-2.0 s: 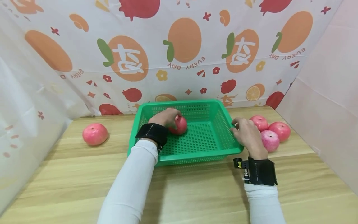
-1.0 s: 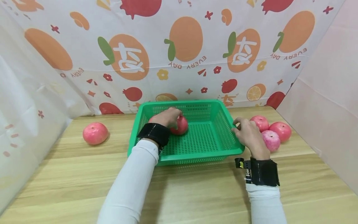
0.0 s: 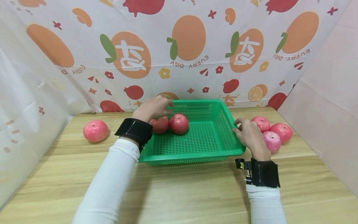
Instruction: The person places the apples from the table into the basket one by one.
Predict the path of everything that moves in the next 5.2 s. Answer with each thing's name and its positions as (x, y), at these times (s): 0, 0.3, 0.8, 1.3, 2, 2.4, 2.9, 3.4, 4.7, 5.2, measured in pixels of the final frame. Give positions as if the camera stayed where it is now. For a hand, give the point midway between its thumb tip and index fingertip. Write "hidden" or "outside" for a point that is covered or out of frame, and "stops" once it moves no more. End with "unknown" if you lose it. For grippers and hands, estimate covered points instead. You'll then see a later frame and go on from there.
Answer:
left hand: (163, 111) (160, 110) (156, 108) (151, 108) (139, 110) (133, 111) (129, 111) (125, 114) (106, 120) (99, 121)

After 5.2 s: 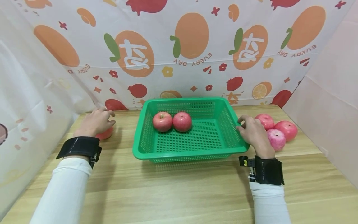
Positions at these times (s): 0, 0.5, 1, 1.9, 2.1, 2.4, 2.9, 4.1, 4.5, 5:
red apple: (103, 130) (103, 130) (104, 130) (106, 131) (106, 131) (107, 131) (108, 131) (111, 123) (115, 120) (116, 116)
left hand: (104, 119) (100, 120) (99, 123) (102, 126) (103, 126) (103, 126) (103, 126) (105, 119) (109, 116) (112, 113)

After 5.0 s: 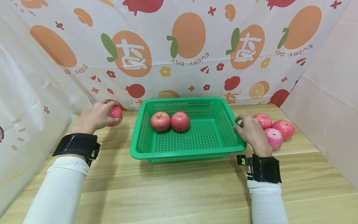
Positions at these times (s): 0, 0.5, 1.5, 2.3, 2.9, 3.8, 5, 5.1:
red apple: (113, 116) (118, 111) (130, 104) (140, 103) (146, 101) (159, 100) (174, 102) (176, 103)
left hand: (109, 113) (114, 108) (125, 102) (136, 101) (142, 99) (155, 99) (171, 103) (172, 103)

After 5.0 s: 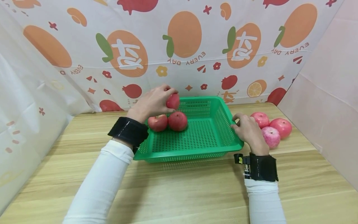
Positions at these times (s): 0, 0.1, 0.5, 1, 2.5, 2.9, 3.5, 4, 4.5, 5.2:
red apple: (171, 101) (173, 102) (179, 104) (187, 103) (194, 110) (196, 111) (197, 114) (197, 119) stops
left hand: (167, 103) (168, 103) (174, 103) (182, 103) (190, 110) (192, 112) (193, 114) (191, 117) stops

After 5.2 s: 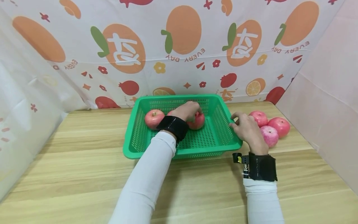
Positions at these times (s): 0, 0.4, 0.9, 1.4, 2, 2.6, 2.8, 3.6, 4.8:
left hand: (187, 117) (188, 115) (186, 108) (166, 104) (127, 113) (123, 121) stops
right hand: (222, 121) (222, 121) (222, 122) (222, 122) (221, 122) (221, 123) (221, 123) (221, 123) (249, 115)

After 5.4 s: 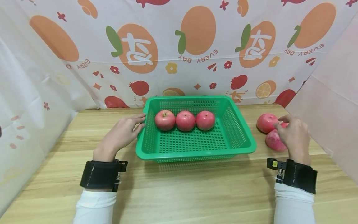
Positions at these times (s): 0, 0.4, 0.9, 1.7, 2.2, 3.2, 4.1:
mottled pink apple: (276, 141) (276, 141) (276, 141) (275, 140) (272, 141) (271, 141) (275, 126)
right hand: (270, 122) (271, 122) (268, 126) (266, 132) (259, 137) (257, 138) (264, 122)

